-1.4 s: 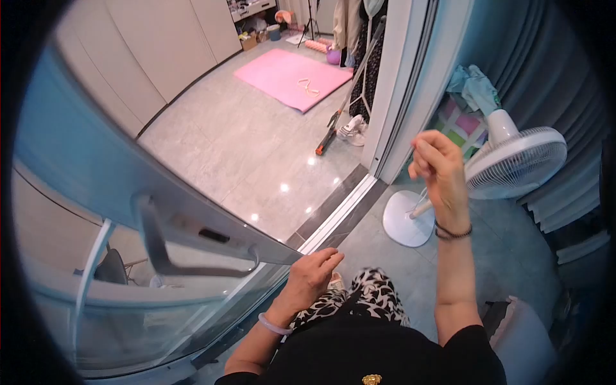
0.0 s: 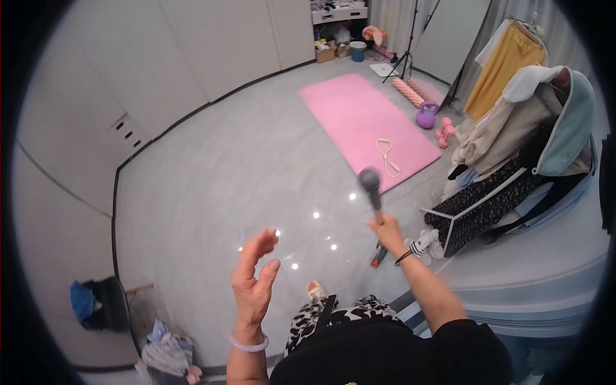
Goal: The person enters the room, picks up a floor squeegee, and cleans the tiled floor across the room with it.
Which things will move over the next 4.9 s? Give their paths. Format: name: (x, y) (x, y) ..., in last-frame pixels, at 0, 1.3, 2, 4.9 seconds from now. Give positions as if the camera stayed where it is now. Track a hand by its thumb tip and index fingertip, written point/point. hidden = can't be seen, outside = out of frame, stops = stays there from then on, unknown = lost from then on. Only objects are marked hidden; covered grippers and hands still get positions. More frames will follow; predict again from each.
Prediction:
floor squeegee mop with metal pole and gray-orange head: (379, 223) (260, 63) (265, 32) (277, 35)
left hand: (280, 263)/(269, 237) (226, 37)/(230, 34) (224, 30)/(225, 31) (251, 38)/(250, 40)
right hand: (369, 224)/(377, 228) (289, 98)/(288, 98) (269, 49)/(269, 49) (272, 45)/(270, 45)

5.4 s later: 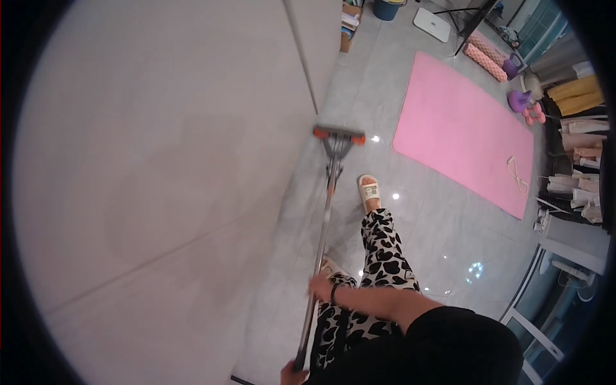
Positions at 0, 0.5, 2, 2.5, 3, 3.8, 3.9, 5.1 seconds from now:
floor squeegee mop with metal pole and gray-orange head: (323, 234) (350, 196) (381, 275) (459, 255) (450, 274) (307, 326) (314, 295) (283, 382)
left hand: (317, 353)/(313, 349) (331, 323)/(325, 320) outside/(317, 376) (398, 317)/(404, 300) (395, 335)/(396, 321) outside (305, 377)/(299, 369) outside
right hand: (314, 271)/(317, 271) (330, 247)/(333, 245) (348, 288)/(348, 289) (428, 254)/(426, 255) (430, 270)/(428, 269) (302, 342)/(303, 342) (313, 310)/(314, 311) outside

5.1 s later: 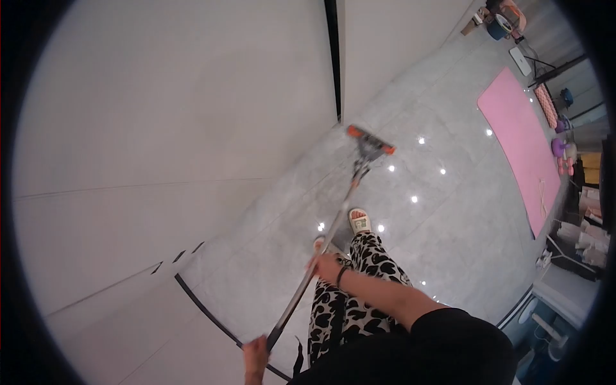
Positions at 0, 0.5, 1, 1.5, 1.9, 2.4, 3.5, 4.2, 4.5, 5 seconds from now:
floor squeegee mop with metal pole and gray-orange head: (333, 229) (337, 221) (339, 235) (341, 250) (252, 338) (324, 294) (269, 348) (494, 265) (425, 319) (360, 323)
left hand: (268, 339)/(268, 346) (295, 314)/(291, 311) unknown
right hand: (314, 268)/(314, 268) (334, 222)/(331, 227) unknown

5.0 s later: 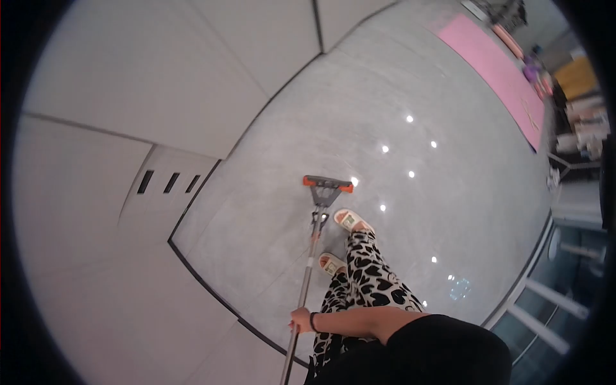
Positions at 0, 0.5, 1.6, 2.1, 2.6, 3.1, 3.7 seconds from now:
floor squeegee mop with metal pole and gray-orange head: (370, 109) (292, 125) (272, 323) (224, 198) (193, 292) (182, 302) (172, 311)

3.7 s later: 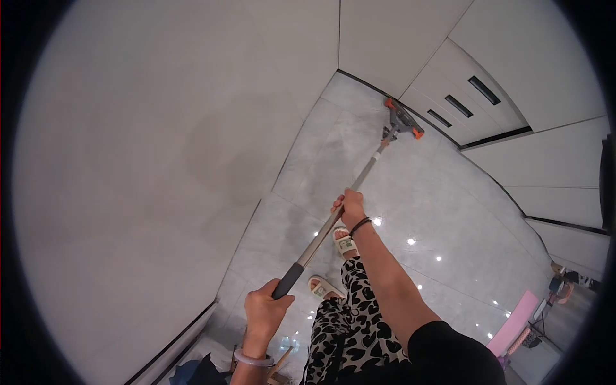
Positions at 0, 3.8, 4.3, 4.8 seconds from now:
floor squeegee mop with metal pole and gray-orange head: (359, 180) (447, 335) (388, 381) (346, 384)
left hand: (289, 298)/(283, 292) (398, 374)/(405, 364) outside outside
right hand: (345, 190)/(344, 195) (423, 340)/(424, 333) (371, 382)/(367, 381) outside

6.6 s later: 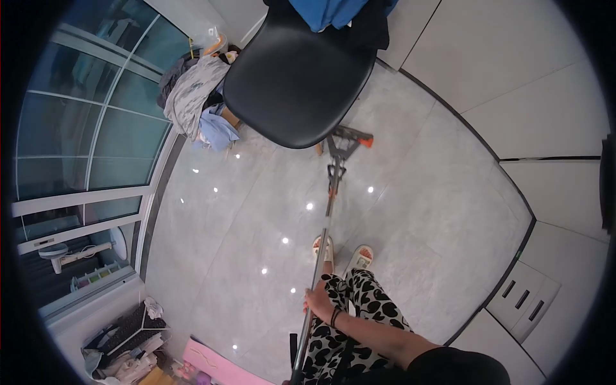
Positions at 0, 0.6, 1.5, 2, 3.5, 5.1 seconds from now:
floor squeegee mop with metal pole and gray-orange head: hidden (340, 262) (297, 308) (209, 306) (187, 299) (323, 332)

